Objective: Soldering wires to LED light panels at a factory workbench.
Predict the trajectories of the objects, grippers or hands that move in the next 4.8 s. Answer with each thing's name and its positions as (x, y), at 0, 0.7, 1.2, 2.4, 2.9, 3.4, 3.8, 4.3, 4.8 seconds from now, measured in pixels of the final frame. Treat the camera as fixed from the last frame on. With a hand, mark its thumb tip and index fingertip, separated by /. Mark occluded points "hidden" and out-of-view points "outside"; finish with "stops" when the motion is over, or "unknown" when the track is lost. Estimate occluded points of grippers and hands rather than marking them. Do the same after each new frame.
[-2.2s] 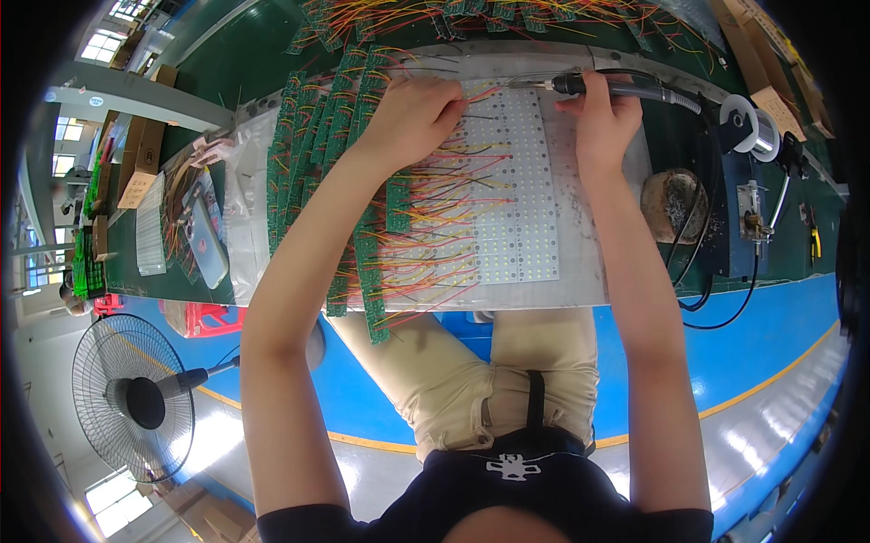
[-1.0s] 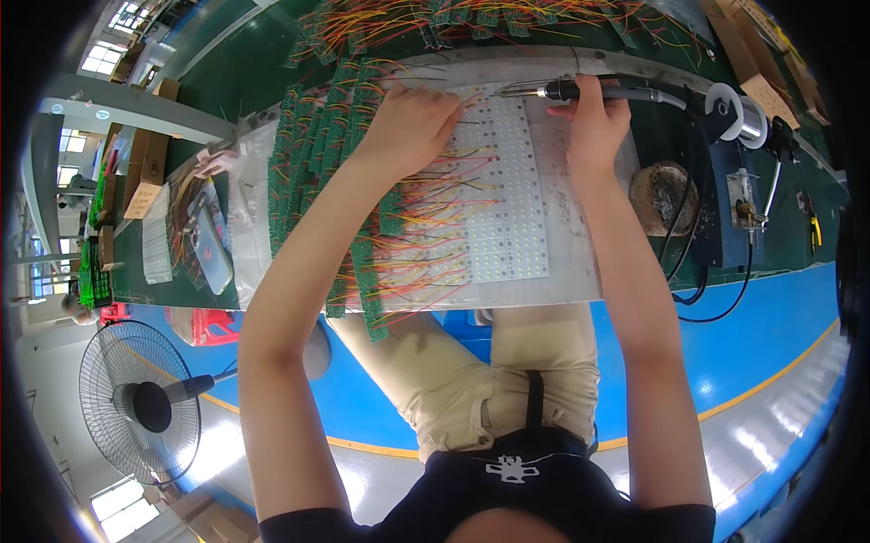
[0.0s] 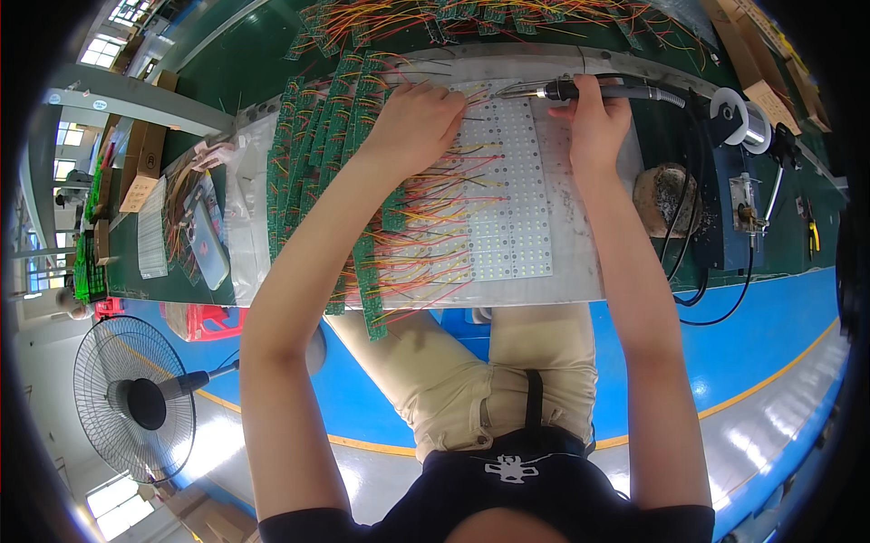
soldering iron: (572, 90) (572, 89) (571, 89) (577, 90) (574, 89) (574, 89) (573, 80) (580, 105) (579, 106)
black wire: hidden hidden hidden hidden (426, 152) (444, 152) (466, 123) (477, 119) (474, 118)
left hand: (459, 115)/(453, 111) (457, 113)/(454, 110) (458, 115)/(454, 110) (384, 113)/(382, 99) (389, 156)/(389, 141) (420, 156)/(416, 145) (441, 138)/(435, 131) (461, 129)/(451, 125) (462, 120)/(451, 119)

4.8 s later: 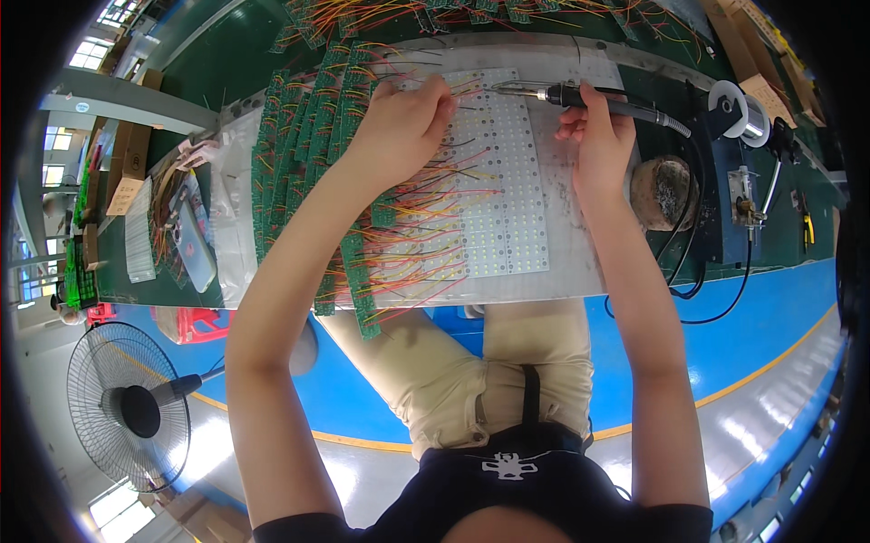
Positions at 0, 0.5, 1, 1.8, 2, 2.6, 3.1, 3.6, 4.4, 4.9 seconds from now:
black wire: (465, 109) (460, 119) (462, 92) (469, 92) stops

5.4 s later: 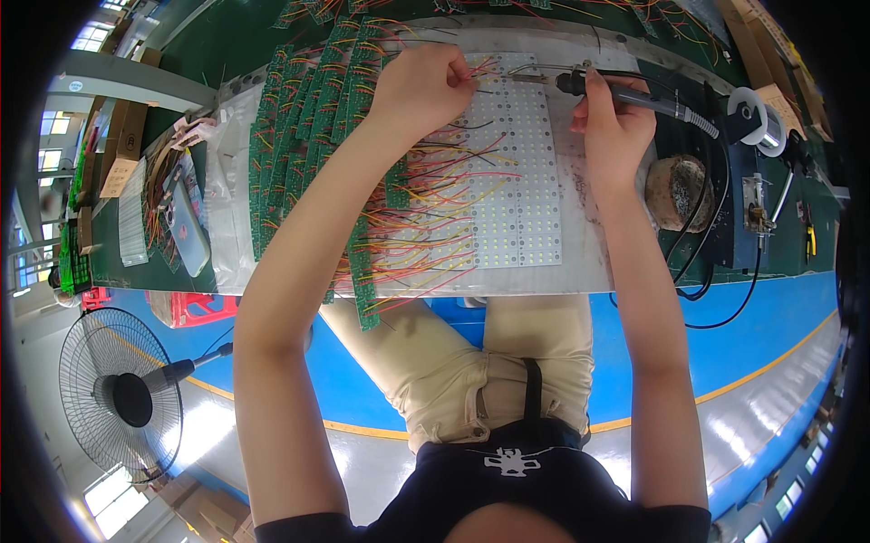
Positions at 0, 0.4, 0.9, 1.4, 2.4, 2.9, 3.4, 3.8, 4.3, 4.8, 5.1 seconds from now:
left hand: (469, 87)/(460, 84) (473, 85)/(456, 81) (471, 85)/(458, 81) (473, 84)/(464, 82) (466, 94)/(468, 85) (467, 94)/(468, 86) (468, 94)/(470, 85) (470, 94)/(472, 85) (473, 94)/(470, 86) (399, 94)/(379, 95) (384, 109)/(365, 120)

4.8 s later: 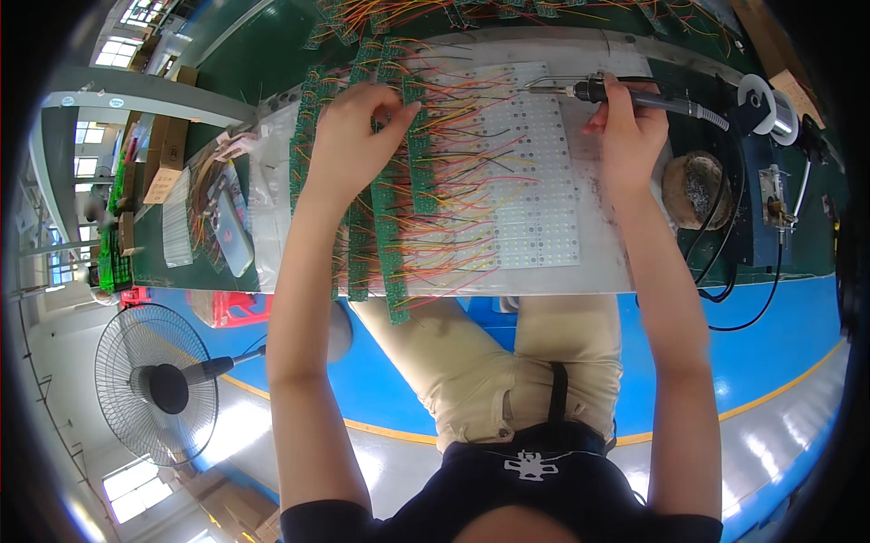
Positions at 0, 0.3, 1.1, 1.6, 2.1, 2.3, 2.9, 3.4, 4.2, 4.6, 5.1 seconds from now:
yellow wire: hidden hidden hidden hidden hidden (448, 139) (474, 141) (499, 116) (504, 100) stops
left hand: (420, 109)/(403, 110) (409, 124)/(392, 134) (396, 117)/(386, 112) (403, 148)/(404, 133) (410, 155)/(410, 137) (411, 150)/(413, 134) (442, 150)/(442, 139) (483, 130)/(477, 124) (485, 104)/(476, 108) (492, 103)/(485, 110) (490, 101)/(485, 107)

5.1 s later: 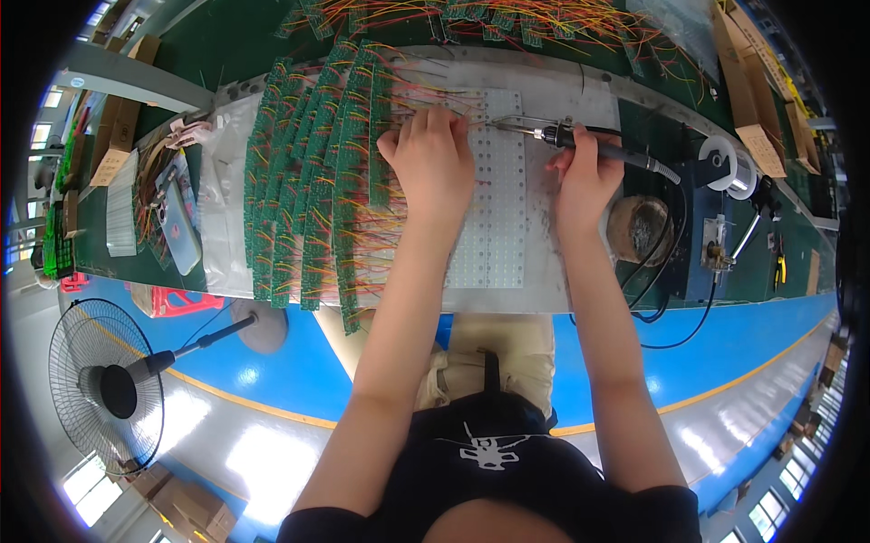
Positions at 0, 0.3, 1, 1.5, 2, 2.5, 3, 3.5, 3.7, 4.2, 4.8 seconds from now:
left hand: (458, 121)/(453, 127) (459, 122)/(451, 129) (462, 122)/(453, 127) (461, 123)/(454, 129) (451, 129)/(456, 114) (454, 147)/(459, 126) (458, 142)/(463, 137) stops

